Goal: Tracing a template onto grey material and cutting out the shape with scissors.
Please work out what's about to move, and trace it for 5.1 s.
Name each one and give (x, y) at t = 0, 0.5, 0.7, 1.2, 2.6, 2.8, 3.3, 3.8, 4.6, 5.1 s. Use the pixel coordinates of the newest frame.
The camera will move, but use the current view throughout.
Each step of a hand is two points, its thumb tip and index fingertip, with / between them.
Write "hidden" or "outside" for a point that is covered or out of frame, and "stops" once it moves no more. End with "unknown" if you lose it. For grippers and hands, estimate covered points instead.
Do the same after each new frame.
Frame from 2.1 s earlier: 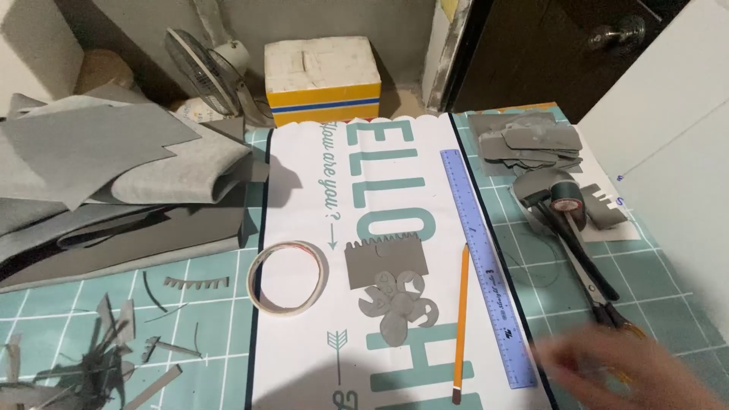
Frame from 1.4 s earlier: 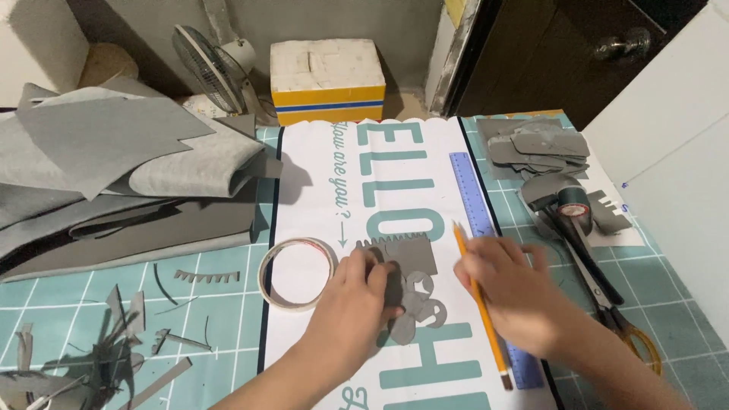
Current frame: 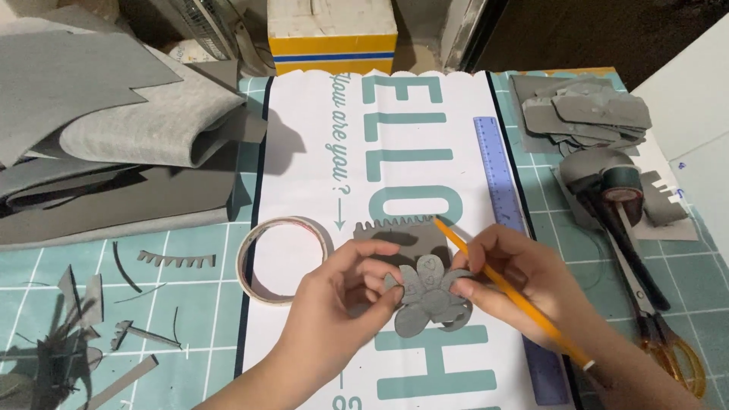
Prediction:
orange pencil: (516, 298) (506, 297) (509, 299) (510, 302) (571, 281) (540, 292) (552, 313) (550, 313) (552, 319) (553, 318)
grey flower-shaped cutout: (428, 296) (423, 304) (422, 304) (424, 305) (426, 317) stops
left hand: (399, 292)/(398, 254) (386, 278)/(401, 253) (381, 273)/(400, 254) (385, 280)/(401, 254) (425, 370)/(432, 334) (428, 366)/(428, 330) (431, 344)/(424, 331) stops
right hand: (460, 286)/(478, 275) (456, 291)/(479, 281) (456, 292)/(478, 281) (456, 295)/(479, 282) (495, 239)/(495, 276) (459, 272)/(455, 276) (436, 293)/(470, 320) (443, 286)/(484, 317) stops

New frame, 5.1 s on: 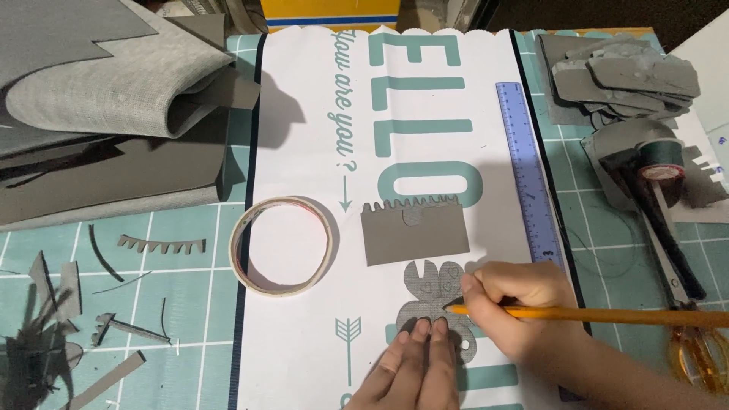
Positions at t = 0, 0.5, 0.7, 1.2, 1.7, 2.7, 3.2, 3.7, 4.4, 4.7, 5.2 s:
orange pencil: (592, 315) (589, 318) (588, 317) (612, 263) (547, 316) (511, 326) stops
grey flower-shaped cutout: (436, 306) (437, 306) (437, 307) (442, 308) (446, 305) (469, 324) (467, 378) (465, 404) (463, 400) (469, 400) (471, 388)
orange-handled scissors: (679, 297) (679, 297) (679, 297) (679, 297) (679, 297) (689, 317) (607, 363) (481, 340) (479, 339) (479, 339) (492, 342)
left hand: (454, 337)/(443, 327) (455, 339)/(442, 327) (455, 341)/(442, 332) (441, 352)/(445, 340) (453, 343)/(415, 276) (455, 346)/(474, 336) (485, 403)/(451, 385) (474, 389)/(427, 407) (468, 374)/(415, 400) (472, 382)/(416, 396) (468, 382)/(433, 375)
right hand: (463, 280)/(514, 314) (456, 283)/(509, 317) (457, 284)/(510, 316) (502, 269)/(510, 290) (517, 243)/(505, 242) (706, 366)/outside (621, 401)/(607, 407) (500, 375)/(518, 386) (484, 387)/(496, 391) (481, 379)/(496, 396) (466, 405)/(458, 378)

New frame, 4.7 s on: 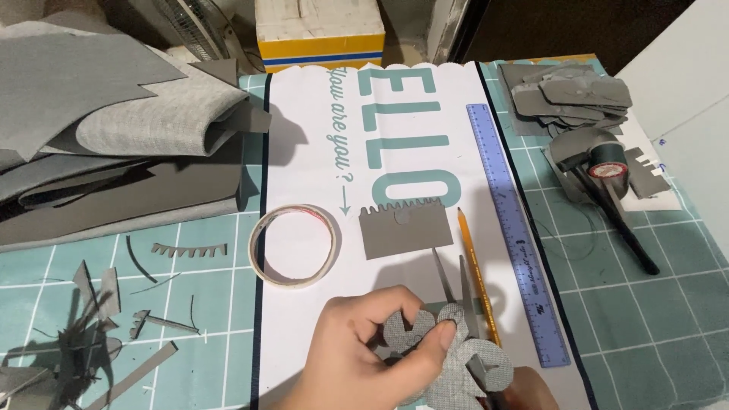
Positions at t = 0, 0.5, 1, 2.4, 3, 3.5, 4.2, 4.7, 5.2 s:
grey flower-shaped cutout: (454, 355) (455, 343) (431, 332) (411, 336) (404, 341) stops
orange-handled scissors: (476, 342) (485, 337) (481, 360) (554, 302) (470, 274) (522, 200) (486, 231) (425, 285) (427, 288)
small grey petal piece: hidden hidden hidden (464, 272) (445, 265) (427, 258) (401, 249) (382, 240) (370, 241)
left hand: (451, 328)/(409, 342) (448, 327)/(421, 324) (441, 313)/(426, 319) (418, 330)/(407, 315) (411, 301)/(424, 289) (407, 269)/(420, 257) (393, 260)/(393, 256) (378, 255)/(377, 256) (374, 250)/(369, 255)
right hand: (481, 380)/(497, 396) (465, 396)/(456, 374) outside/(497, 400) (520, 328)/(520, 324) (475, 295)/(486, 275) (442, 249)/(478, 245) (442, 260)/(444, 267) (403, 329)/(426, 322) (408, 329)/(428, 321)

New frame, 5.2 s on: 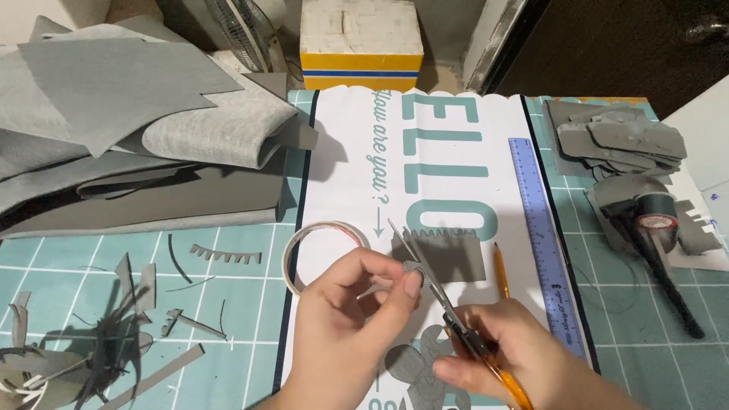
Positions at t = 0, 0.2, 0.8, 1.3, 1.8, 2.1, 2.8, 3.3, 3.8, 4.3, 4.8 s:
orange-handled scissors: (457, 322) (456, 324) (456, 325) (465, 341) (487, 391) (492, 390) (498, 404) (498, 402) (496, 399) (494, 396) (492, 393)
small grey petal piece: (412, 272) (414, 273) (416, 276) (431, 286) (484, 358) (485, 355) (491, 357) (490, 358) (487, 353) (478, 334) (481, 351)
left hand: (415, 282)/(408, 285) (414, 281)/(410, 285) (416, 282)/(410, 291) (440, 309)/(430, 298) (483, 370)/(470, 374) (481, 365)/(471, 364) (479, 362)/(473, 359) (481, 363)/(474, 363) (477, 356)/(471, 353) (475, 346)/(467, 341) (480, 363)/(469, 362)
right hand: (435, 363)/(456, 357) (435, 364)/(448, 354) (438, 362)/(470, 365) (436, 376)/(472, 398) outside outside outside outside unknown

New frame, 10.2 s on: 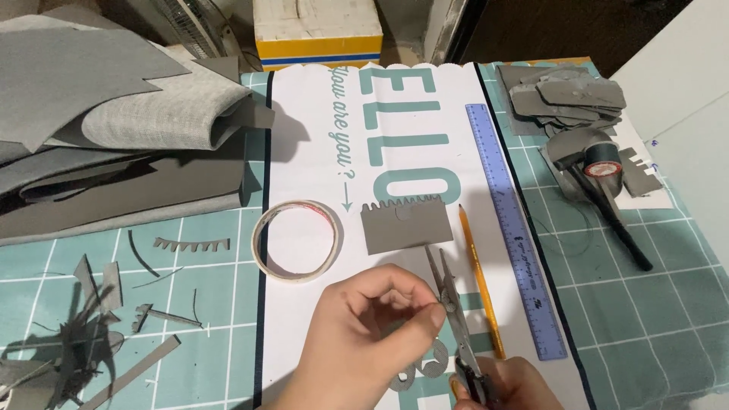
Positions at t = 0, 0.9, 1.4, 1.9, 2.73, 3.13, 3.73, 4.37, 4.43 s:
orange-handled scissors: (464, 346) (476, 354) (482, 356) (477, 359) (480, 361) (480, 360) (607, 272) (598, 275) (596, 273)
small grey petal piece: (445, 305) (453, 317) (459, 316) (454, 317) (454, 310) (451, 307) (452, 304) hidden hidden
left hand: (441, 312)/(436, 317) (454, 325)/(443, 326) (457, 326)/(451, 320) (455, 327)/(446, 330) (452, 320)/(444, 329) (450, 314)/(444, 325) (440, 304)/(447, 303) (422, 291)/(424, 286) (405, 269)/(401, 268)
right hand: (457, 395)/(470, 391) (462, 397)/(456, 393) (469, 396)/(478, 404) (470, 399)/(465, 401) (475, 400)/(470, 406) outside (606, 306)/(633, 293) (606, 309)/(630, 281) (606, 310)/(632, 282)

